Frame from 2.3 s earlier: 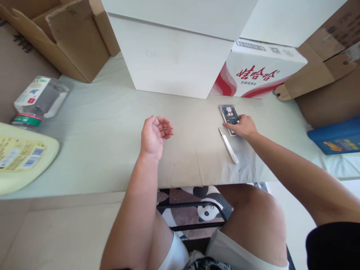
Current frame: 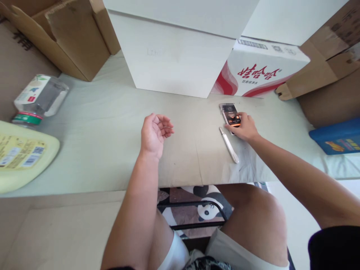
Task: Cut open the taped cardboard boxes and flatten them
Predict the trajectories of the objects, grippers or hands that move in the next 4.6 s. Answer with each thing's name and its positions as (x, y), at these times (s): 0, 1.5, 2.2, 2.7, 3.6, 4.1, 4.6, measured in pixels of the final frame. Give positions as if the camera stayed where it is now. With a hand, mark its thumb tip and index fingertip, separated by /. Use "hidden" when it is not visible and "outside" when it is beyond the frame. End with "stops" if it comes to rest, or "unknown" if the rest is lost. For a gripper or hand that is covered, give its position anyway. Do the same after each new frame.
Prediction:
smartphone: (231, 118) (227, 109) (226, 103) (229, 103) (234, 102) stops
small brown cardboard box: (67, 40) (67, 40) (67, 40) (67, 40) (155, 110) (182, 137) (184, 138)
left hand: (154, 110)/(167, 121) (153, 109)/(166, 118) (131, 114)/(146, 120) (62, 128)/(76, 130) (45, 132)/(61, 128) (141, 114)/(147, 115) (164, 112)/(160, 113)
right hand: (225, 126)/(235, 115) (225, 120)/(229, 105) (215, 112)/(215, 102) (86, 92)/(62, 61) (176, 115)/(171, 109) (221, 149)/(238, 126) (233, 145)/(236, 129)

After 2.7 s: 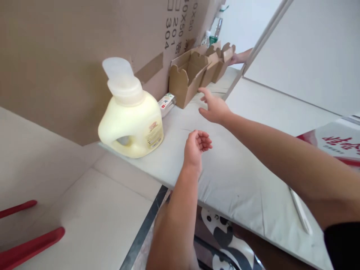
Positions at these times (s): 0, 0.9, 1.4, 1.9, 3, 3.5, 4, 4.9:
smartphone: (306, 156) (313, 158) stops
white utility knife: (300, 210) (300, 210) (300, 210) (300, 210) (300, 210) (300, 210) (302, 205) (307, 196)
small brown cardboard box: (187, 79) (235, 137) (254, 170) (256, 172) (256, 154) (256, 145) (262, 172) (254, 172)
left hand: (197, 131)/(208, 137) (196, 132)/(199, 132) (269, 146)/(260, 146) (285, 152)/(276, 150) unknown
right hand: (202, 110)/(200, 90) (287, 155)/(279, 148) (316, 204)/(341, 190) (334, 207)/(338, 192) (300, 196)/(292, 187) (305, 212)/(315, 187) (338, 211)/(323, 196) (323, 195)/(317, 183)

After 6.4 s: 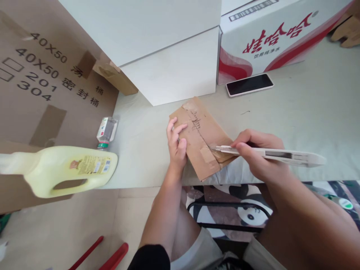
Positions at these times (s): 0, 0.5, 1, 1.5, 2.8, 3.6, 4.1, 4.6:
white utility knife: (273, 154) (280, 154) (273, 154) (272, 151) (274, 151) (250, 137) (250, 137) (247, 137)
right hand: (231, 144)/(233, 154) (235, 144)/(241, 158) (233, 145)/(238, 159) (235, 145)/(236, 158) (241, 145)/(243, 160) (230, 133)/(228, 130) (228, 137)/(233, 133) (224, 140)/(231, 132)

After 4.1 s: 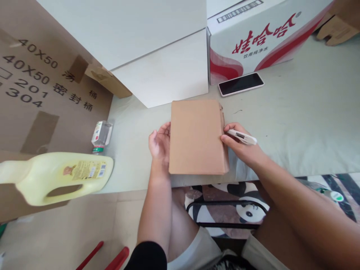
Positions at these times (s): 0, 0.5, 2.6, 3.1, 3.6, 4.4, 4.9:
white utility knife: (241, 137) (238, 136) (261, 133) (268, 128) (251, 126) (228, 133) (228, 133)
small brown cardboard box: (197, 138) (195, 137) (198, 126) (192, 139) (191, 142) (187, 129) (235, 123)
left hand: (157, 128)/(169, 126) (173, 133)/(177, 132) (165, 131)/(162, 125) unknown
right hand: (219, 137)/(225, 133) (216, 140)/(224, 132) (233, 125)/(227, 123) (239, 122)/(236, 123) (231, 128)/(240, 119) (233, 131)/(228, 132) (280, 129)/(281, 131)

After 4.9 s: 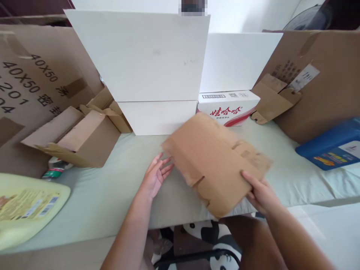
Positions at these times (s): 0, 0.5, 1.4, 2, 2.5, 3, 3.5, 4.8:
small brown cardboard box: (217, 164) (297, 106) stops
small brown cardboard box with black scribbles: (79, 137) (79, 137) (79, 137) (122, 178) (178, 174) (182, 175) (189, 167) (196, 158)
left hand: (165, 160)/(163, 155) (168, 163)/(169, 166) (116, 171)/(117, 171) (55, 193)/(68, 190) (119, 158)/(124, 162) (131, 154)/(139, 160) (144, 163)/(157, 166) (176, 169)/(179, 184)
right hand: (244, 172)/(244, 174) (298, 135)/(299, 138) (100, 161)/(95, 157) (134, 195)/(130, 202) (206, 183)/(203, 193) (212, 184)/(206, 178) (212, 179)/(222, 160) (215, 179)/(209, 161)

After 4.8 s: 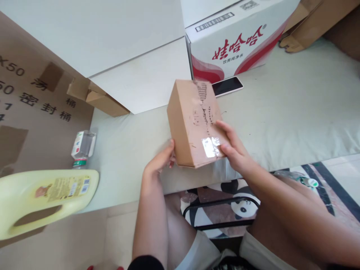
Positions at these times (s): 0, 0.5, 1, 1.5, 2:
white utility knife: (221, 131) (221, 131) (219, 128) (226, 118) (229, 149)
small brown cardboard box with black scribbles: (197, 124) (184, 144) (187, 144) stops
left hand: (174, 141)/(183, 155) (160, 138)/(157, 125) stops
right hand: (219, 144)/(211, 125) (214, 147)/(200, 139) (217, 142)/(218, 140) (223, 149)/(221, 123) (229, 148)/(214, 149)

